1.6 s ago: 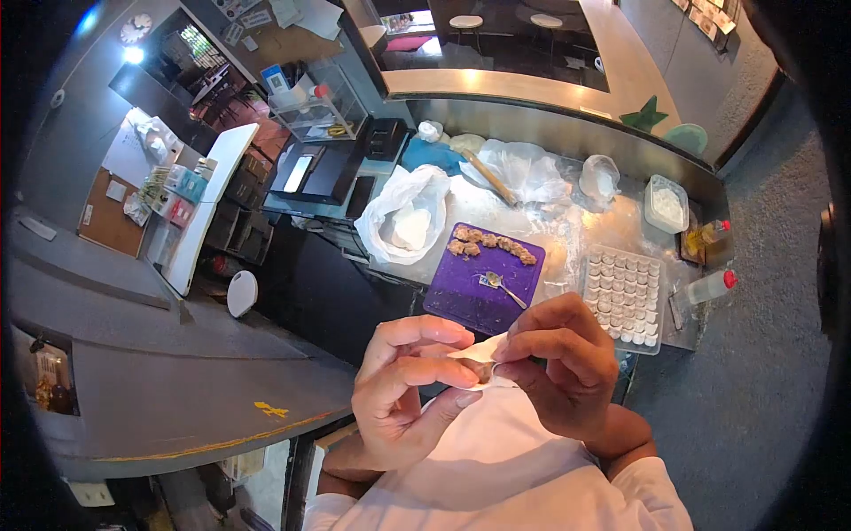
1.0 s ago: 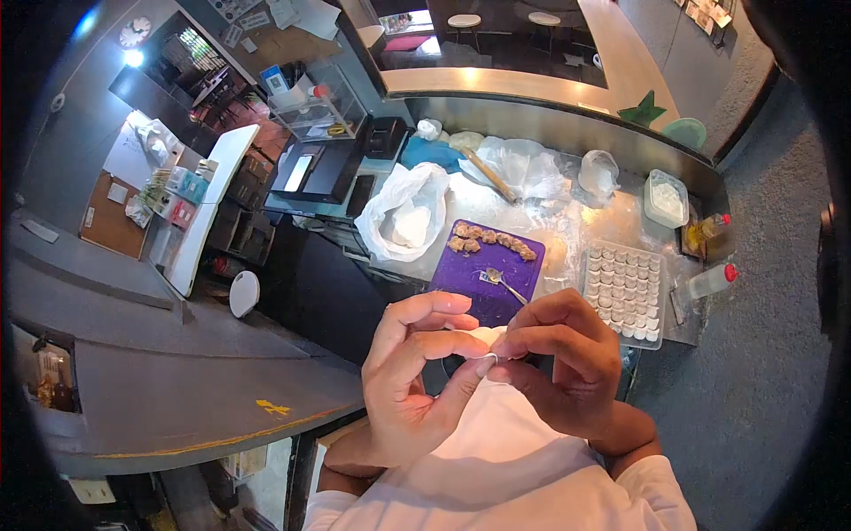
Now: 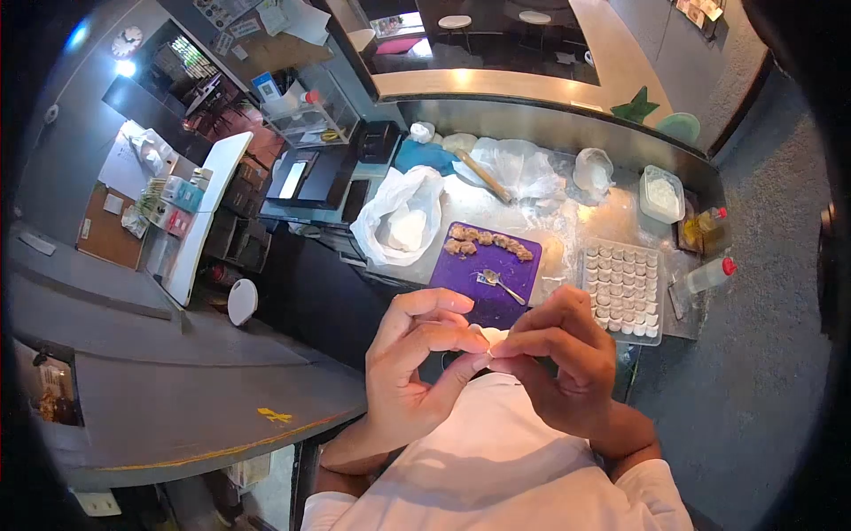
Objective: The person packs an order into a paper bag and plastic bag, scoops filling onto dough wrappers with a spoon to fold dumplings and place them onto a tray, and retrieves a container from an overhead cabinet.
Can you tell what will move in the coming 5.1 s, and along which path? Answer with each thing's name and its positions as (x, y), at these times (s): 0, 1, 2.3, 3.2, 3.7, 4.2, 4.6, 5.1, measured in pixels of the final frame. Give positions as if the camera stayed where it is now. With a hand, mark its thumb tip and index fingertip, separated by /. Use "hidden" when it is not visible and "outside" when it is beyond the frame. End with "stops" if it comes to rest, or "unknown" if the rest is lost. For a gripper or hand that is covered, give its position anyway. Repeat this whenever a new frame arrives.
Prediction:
folded dumpling: (491, 345) (484, 367) (478, 363) (487, 327) (663, 312) (615, 273) (553, 251) (553, 247)
left hand: (487, 361)/(479, 350) (485, 381)/(479, 360) (488, 384)/(468, 326) (490, 354)/(500, 315) (539, 338)/(534, 309) (543, 358)/(527, 335) (488, 385)/(470, 370) (447, 339)/(436, 322)
right hand: (498, 364)/(505, 355) (484, 390)/(497, 374) (478, 388)/(480, 371) (500, 334)/(503, 319) (665, 318)/(667, 315) (611, 271)/(614, 267) (555, 249)/(556, 246) (531, 307)/(525, 302)

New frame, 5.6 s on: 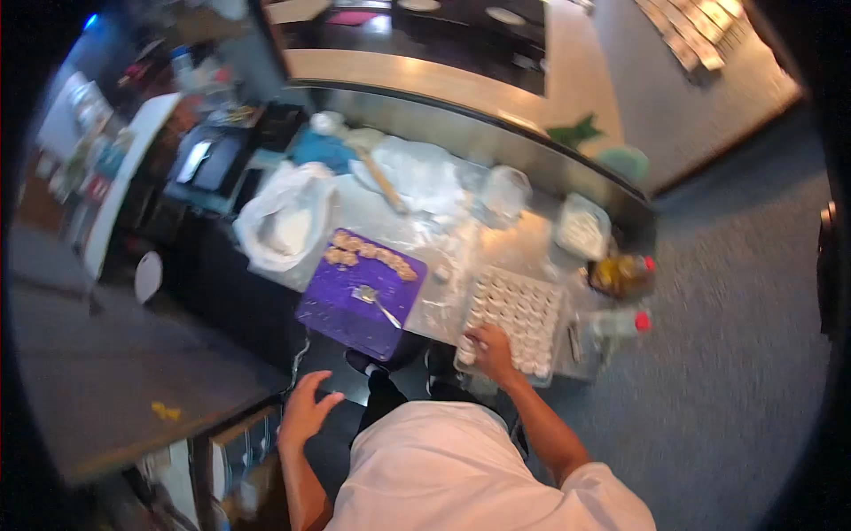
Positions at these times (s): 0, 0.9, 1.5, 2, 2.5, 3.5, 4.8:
left hand: (341, 399)/(328, 376) (351, 500)/(336, 489) outside outside outside outside (267, 520)/(266, 516)
right hand: (470, 339)/(467, 334) (307, 461)/(306, 460) (344, 421)/(345, 411) (253, 465)/(256, 462) (258, 473)/(259, 469) (255, 519)/(258, 516) (345, 474)/(346, 473)

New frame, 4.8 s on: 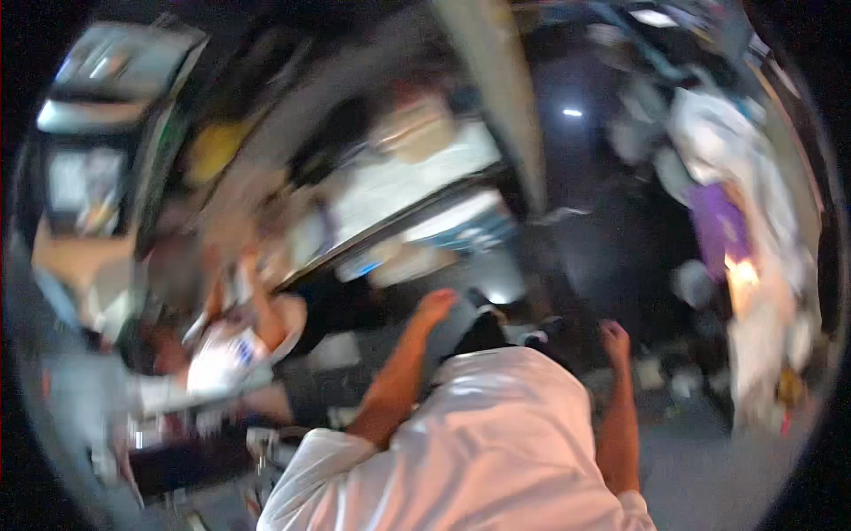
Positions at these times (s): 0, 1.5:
left hand: (455, 300)/(453, 297) (324, 379)/(327, 379)
right hand: (602, 327)/(601, 328) (338, 297)/(339, 293)

